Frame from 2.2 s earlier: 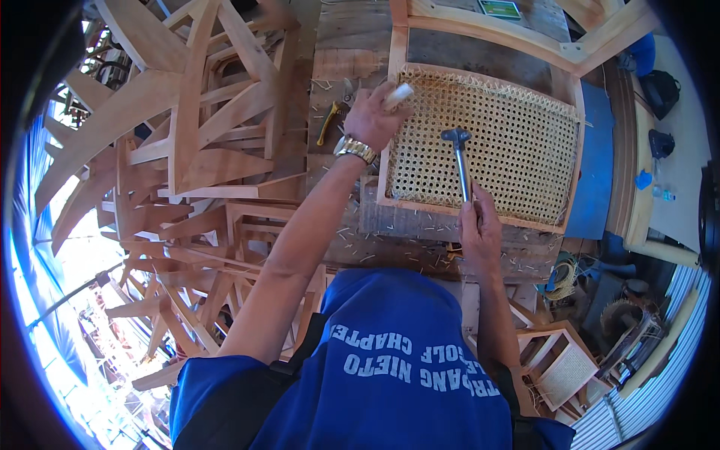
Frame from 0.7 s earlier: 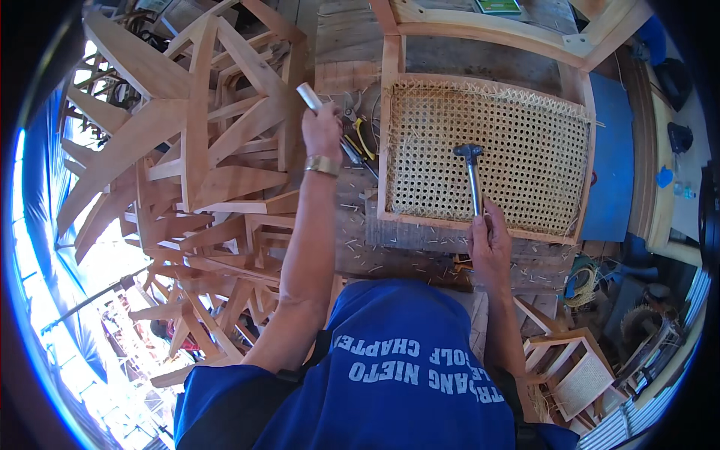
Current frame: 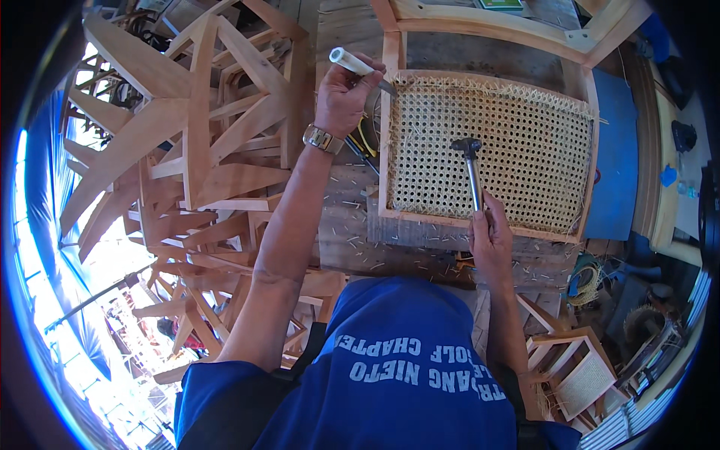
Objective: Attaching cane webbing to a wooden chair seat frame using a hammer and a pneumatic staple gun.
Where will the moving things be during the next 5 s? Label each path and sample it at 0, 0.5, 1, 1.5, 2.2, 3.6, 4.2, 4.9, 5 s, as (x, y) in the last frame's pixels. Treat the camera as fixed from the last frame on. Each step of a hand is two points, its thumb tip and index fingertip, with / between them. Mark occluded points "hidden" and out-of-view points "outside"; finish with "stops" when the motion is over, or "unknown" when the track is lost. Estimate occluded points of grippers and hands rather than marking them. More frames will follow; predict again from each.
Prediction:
metal-shafted hammer: (474, 180) (474, 168) (462, 117) (528, 176) (537, 200) (519, 194) (530, 191) (527, 204) (534, 202)
white-handled chisel: (363, 71) (394, 69) (399, 81) (334, 77) (319, 62) (389, 72) (363, 97) (343, 97) (320, 111)
left hand: (377, 74)/(372, 63) (407, 83)/(402, 68) (410, 96)/(411, 77) (357, 87)/(340, 88) (339, 61)/(323, 69) (391, 83)/(379, 81) (375, 107)/(362, 99) (347, 108)/(338, 98) (331, 117)/(320, 113)
right hand: (476, 214)/(479, 193) (481, 203)/(483, 179) (466, 163)/(482, 118) (518, 212)/(527, 186) (531, 230)/(531, 208) (515, 228)/(514, 207) (524, 223)/(523, 203) (522, 233)/(522, 215) (527, 231)/(527, 213)

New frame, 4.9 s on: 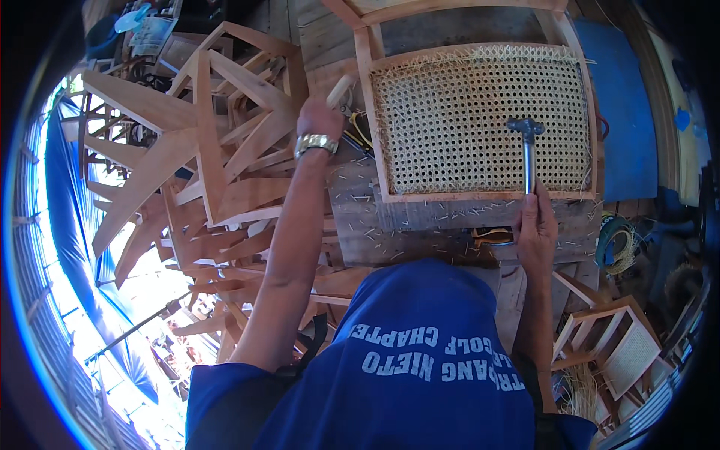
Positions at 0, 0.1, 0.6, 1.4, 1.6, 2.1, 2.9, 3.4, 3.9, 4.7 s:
metal-shafted hammer: (529, 164) (535, 161) (507, 156) (518, 154) (516, 156) (514, 163) (500, 161) (497, 161) (497, 162) (414, 131)
white-handled chisel: (334, 99) (316, 116) (323, 83) (371, 68) (379, 67) (376, 69) (387, 71) (390, 71) (402, 74) (380, 95)
left hand: (340, 108)/(330, 101) (327, 120)/(318, 118) (344, 82)/(336, 72) (384, 80)/(370, 69) (391, 84)/(376, 70) (394, 87)/(375, 75) (401, 91)/(390, 68) (402, 89)/(389, 74) (413, 96)/(402, 71) (390, 106)/(388, 96)
right hand: (529, 196)/(527, 178) (533, 192)/(532, 174) (510, 192)/(506, 170) (520, 189)/(519, 168) (517, 191)/(515, 170) (516, 198)/(516, 177) (505, 195)/(503, 174) (501, 196)/(501, 174) (502, 195)/(501, 173) (434, 166)/(435, 122)

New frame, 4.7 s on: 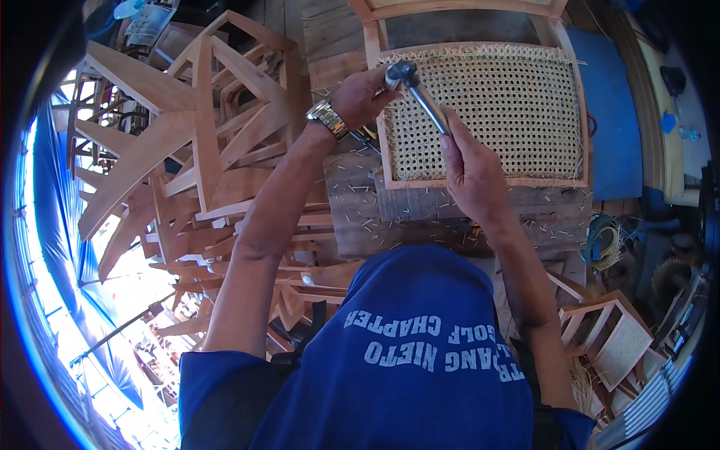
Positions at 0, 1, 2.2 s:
metal-shafted hammer: (430, 110) (523, 133) (508, 153)
white-handled chisel: (388, 83) (350, 100) (332, 90)
left hand: (397, 95)/(395, 85) (366, 108)/(363, 97) (338, 104)/(332, 102)
right hand: (448, 144)/(450, 103) (516, 172)/(525, 142) (516, 186)/(523, 161)

